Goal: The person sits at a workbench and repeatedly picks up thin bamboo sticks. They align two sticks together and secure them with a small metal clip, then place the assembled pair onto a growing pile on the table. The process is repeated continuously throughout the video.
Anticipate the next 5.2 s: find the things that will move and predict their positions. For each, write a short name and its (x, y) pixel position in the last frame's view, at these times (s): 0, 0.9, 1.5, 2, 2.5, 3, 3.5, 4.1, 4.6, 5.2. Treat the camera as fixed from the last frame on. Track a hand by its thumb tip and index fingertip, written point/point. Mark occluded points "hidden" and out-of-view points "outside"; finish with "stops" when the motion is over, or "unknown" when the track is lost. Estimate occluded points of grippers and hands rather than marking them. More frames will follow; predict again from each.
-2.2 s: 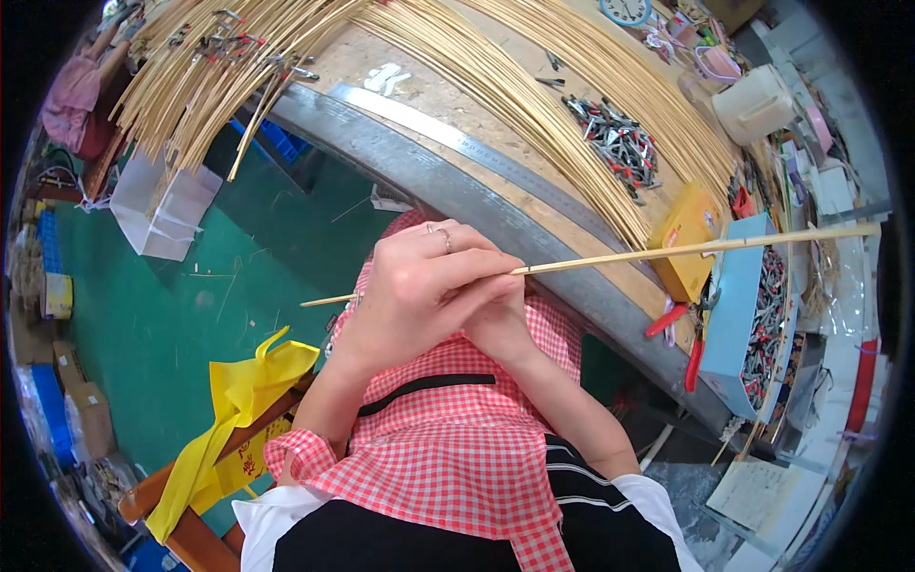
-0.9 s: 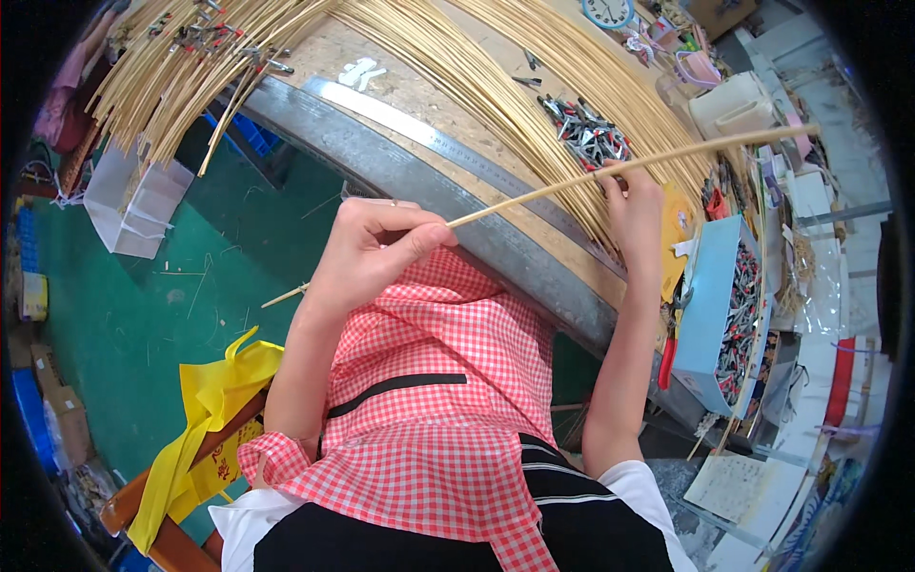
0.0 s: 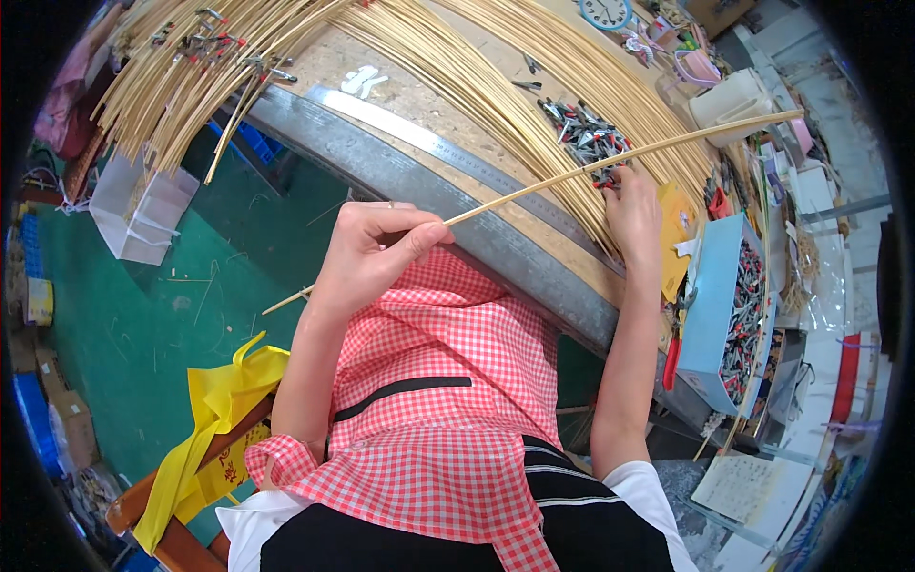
bundle of thin bamboo sticks: (493, 204) (480, 223) (488, 237) (489, 241) (485, 267) (503, 273) (499, 282) (479, 258) (462, 238) (457, 254)
metal clip with red tips: (606, 179) (538, 238) (489, 255) (489, 259) (454, 290) hidden hidden hidden hidden hidden
metal clip with red tips: hidden hidden hidden hidden hidden hidden hidden hidden (619, 216) (511, 265)
metal clip with red tips: hidden hidden hidden hidden (309, 294) (316, 308) (321, 298) (308, 309) (279, 303) (266, 301)
left hand: (440, 231)/(443, 234) (450, 235)/(452, 237) (467, 249)/(467, 242) (471, 253)/(468, 247) (447, 234)/(458, 213) (480, 283)/(487, 267) (485, 289)/(488, 275) (466, 260)/(467, 274) (452, 242)/(453, 246) (472, 255)/(472, 251)
right hand: (611, 185)/(614, 177) (558, 248)/(552, 229) (499, 269)/(488, 249) (514, 258)/(511, 234) (524, 263)/(514, 253) (478, 288)/(470, 278) (566, 277)/(562, 271) (584, 229)/(579, 215) (591, 210)/(595, 198) (513, 277)/(508, 254)

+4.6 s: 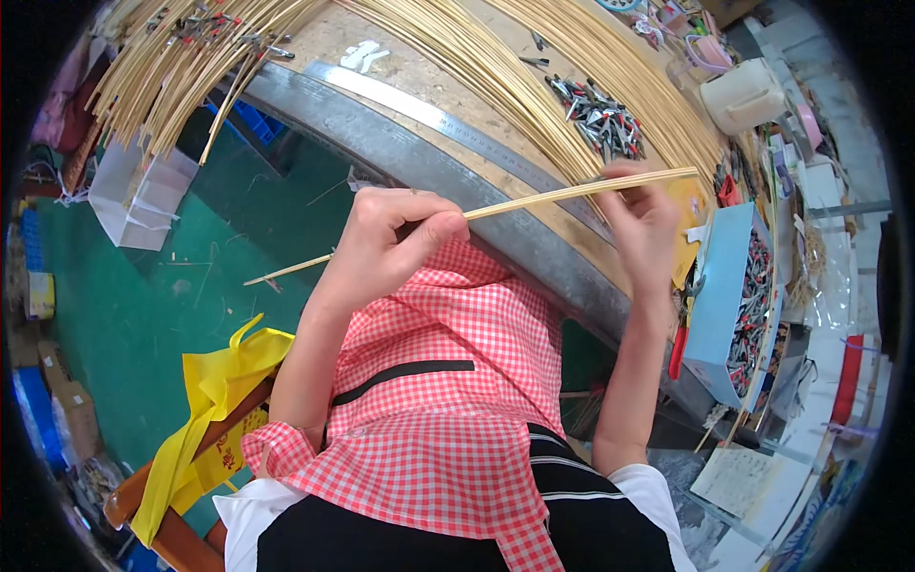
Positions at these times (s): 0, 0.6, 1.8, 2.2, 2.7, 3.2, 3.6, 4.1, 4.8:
bundle of thin bamboo sticks: (466, 216) (460, 233) (475, 237) (475, 191) (231, 105) outside hidden hidden hidden
metal clip with red tips: hidden hidden (329, 263) (395, 208) (263, 106) hidden hidden hidden hidden
metal clip with red tips: (629, 197) (517, 245) (745, 289) (674, 263) hidden hidden hidden hidden hidden
left hand: (455, 220)/(456, 224) (476, 234)/(477, 230) (221, 153)/(237, 142) (257, 183)/(259, 168) (154, 159)/(154, 154) (104, 85)/(107, 71) (90, 128)/(93, 110) (297, 147)/(315, 129) (342, 164)/(359, 152)
right hand: (600, 190)/(604, 178) (519, 257)/(514, 234) (774, 280)/(766, 270) (772, 289)/(768, 275) (748, 265)/(747, 243) (732, 251)/(727, 234) (757, 264)/(754, 253) (784, 309)/(786, 314) (700, 170)/(707, 168)

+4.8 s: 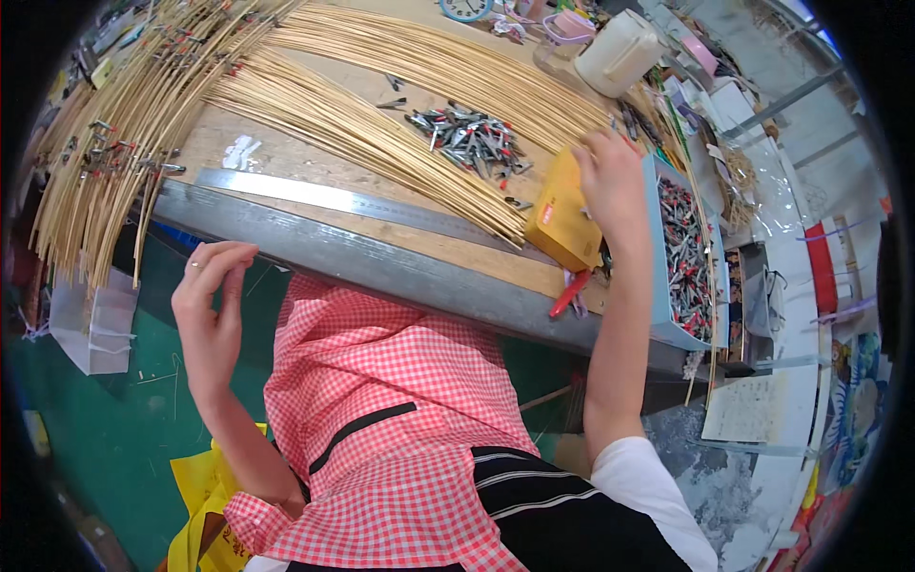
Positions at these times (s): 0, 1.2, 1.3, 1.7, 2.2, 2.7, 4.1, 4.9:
bundle of thin bamboo sticks: hidden (379, 198) (223, 222) (220, 249) (209, 251) (196, 259) (222, 288) (232, 283)
left hand: (239, 265)/(249, 251) (274, 269)/(280, 233) (246, 270)/(263, 234) (240, 262)/(257, 250) (232, 260)/(252, 245) (220, 276)/(240, 255) (209, 279)/(224, 269) (222, 276)/(237, 267)
right hand: (580, 150)/(588, 145) (456, 259)/(452, 265) (399, 321)/(397, 320) (377, 335)/(374, 336) (395, 323)/(391, 311) (384, 335)/(377, 322) (467, 198)/(473, 196) (651, 242)/(653, 246)

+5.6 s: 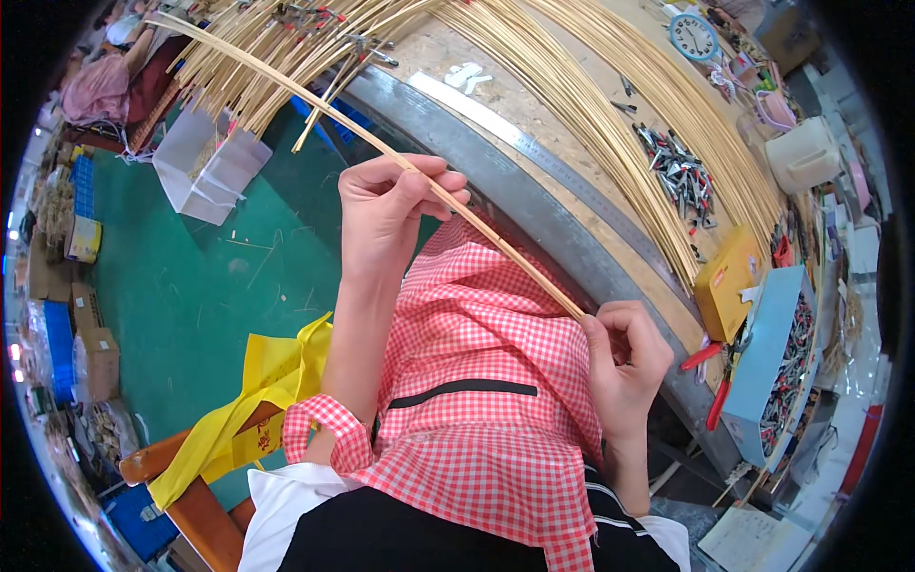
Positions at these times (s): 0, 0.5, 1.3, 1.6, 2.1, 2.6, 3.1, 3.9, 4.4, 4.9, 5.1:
bundle of thin bamboo sticks: (405, 164) (426, 158) (795, 202) (759, 189) (721, 147) (691, 137) (701, 152) (715, 192) (722, 218) (676, 243) (640, 245)
metal clip with red tips: hidden hidden hidden hidden hidden (706, 196) (684, 211) (644, 235) (637, 263) (485, 312) (478, 311)
left hand: (417, 173)/(437, 162) (475, 192)/(482, 195) (661, 248)/(678, 235) (625, 252)/(635, 242) (587, 205)/(600, 182) (553, 221)/(563, 223) (562, 236)/(572, 241) unknown
right hand: (588, 323)/(604, 329) (556, 322)/(563, 307) (730, 227)/(737, 210) (665, 240)/(670, 230) (635, 179)/(634, 179) (710, 201)/(711, 196) (691, 220)/(681, 194) (652, 245)/(641, 221) (721, 234)/(716, 204) (562, 267)/(553, 257) (523, 278)/(517, 270)

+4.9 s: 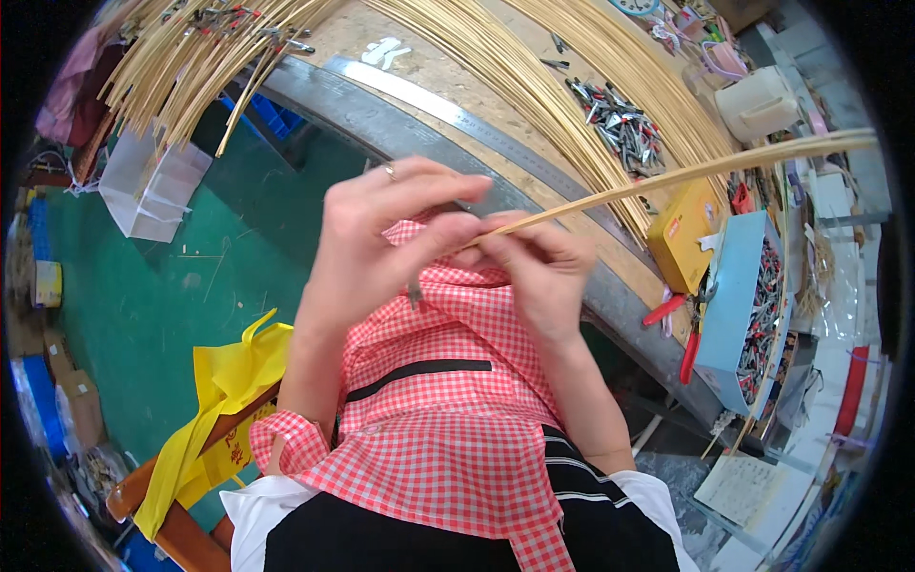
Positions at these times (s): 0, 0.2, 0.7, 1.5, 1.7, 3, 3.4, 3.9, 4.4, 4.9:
bundle of thin bamboo sticks: (615, 194) (573, 201) (564, 208) (524, 274) (522, 261) (503, 194) (509, 204) (514, 220) (522, 236) (529, 263)
metal clip with red tips: (415, 293) (406, 293) (376, 293) (313, 292) (318, 281) (306, 282) (314, 283) (320, 284) (311, 282) (312, 294)
metal clip: hidden hidden hidden hidden hidden (579, 220) (528, 237) (527, 235) (508, 261) hidden
left hand: (468, 228)/(478, 184) (481, 245)/(489, 216) (481, 245)/(488, 228) (488, 272)/(503, 257) (487, 263)/(489, 264) (456, 206)/(463, 204) (475, 215)/(480, 207) (494, 226)/(495, 218) (478, 239)/(479, 234) (504, 273)/(520, 244)
right hand: (491, 234)/(480, 225) (451, 252)/(443, 244) (653, 218)/(649, 176) (563, 270)/(565, 259) (533, 268)/(534, 249) (599, 227)/(586, 219) (528, 255)/(519, 228) (528, 252)/(527, 218) (571, 234)/(564, 211) (465, 272)/(457, 260)

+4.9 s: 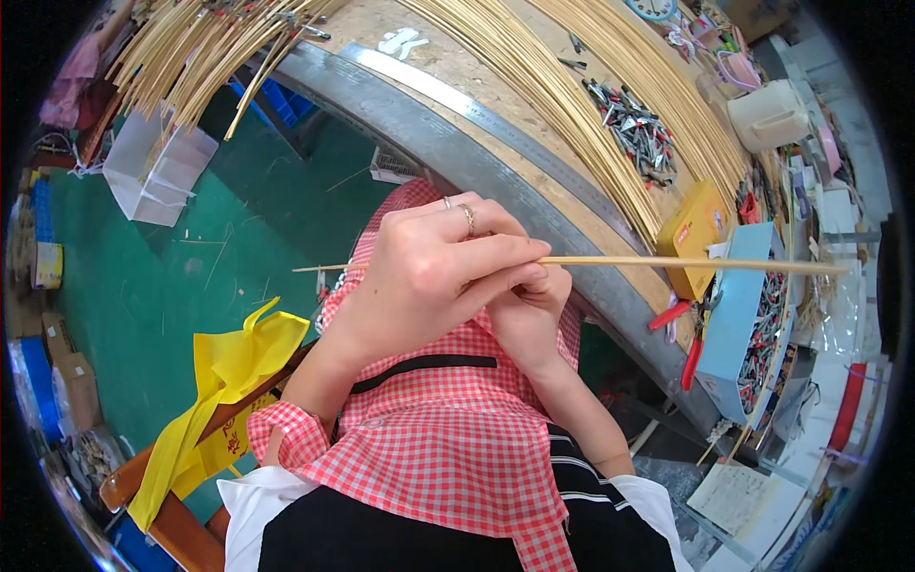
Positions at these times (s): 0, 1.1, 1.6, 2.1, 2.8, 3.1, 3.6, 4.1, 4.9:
bundle of thin bamboo sticks: (543, 260) (522, 252) (487, 217) (478, 209) (478, 204) (473, 215) (493, 243) (529, 192) (221, 0)
metal clip with red tips: (320, 283) (307, 256) (264, 256) (264, 268) (265, 273) (261, 272) (296, 271) (368, 187) hidden
metal clip: hidden hidden (346, 243) (345, 247) (353, 249) (356, 251) (545, 249) (638, 252) hidden
metal clip with red tips: hidden hidden (607, 109) (616, 149) (537, 218) (536, 218) (572, 263) (770, 315) hidden
left hand: (518, 269)/(537, 241) (514, 251)/(512, 253) (491, 217)/(492, 213) (488, 208)/(490, 207) (495, 205)/(497, 200) (505, 213)/(506, 208) (496, 215)/(503, 208) (260, 132)/(283, 102) (152, 71)/(154, 69)
right hand: (477, 267)/(470, 254) (570, 253)/(568, 235) (627, 115)/(611, 99) (623, 148)/(609, 126) (536, 230)/(526, 206) (531, 235)/(524, 208) (622, 239)/(612, 231) (793, 317)/(786, 306) (760, 266)/(757, 248)

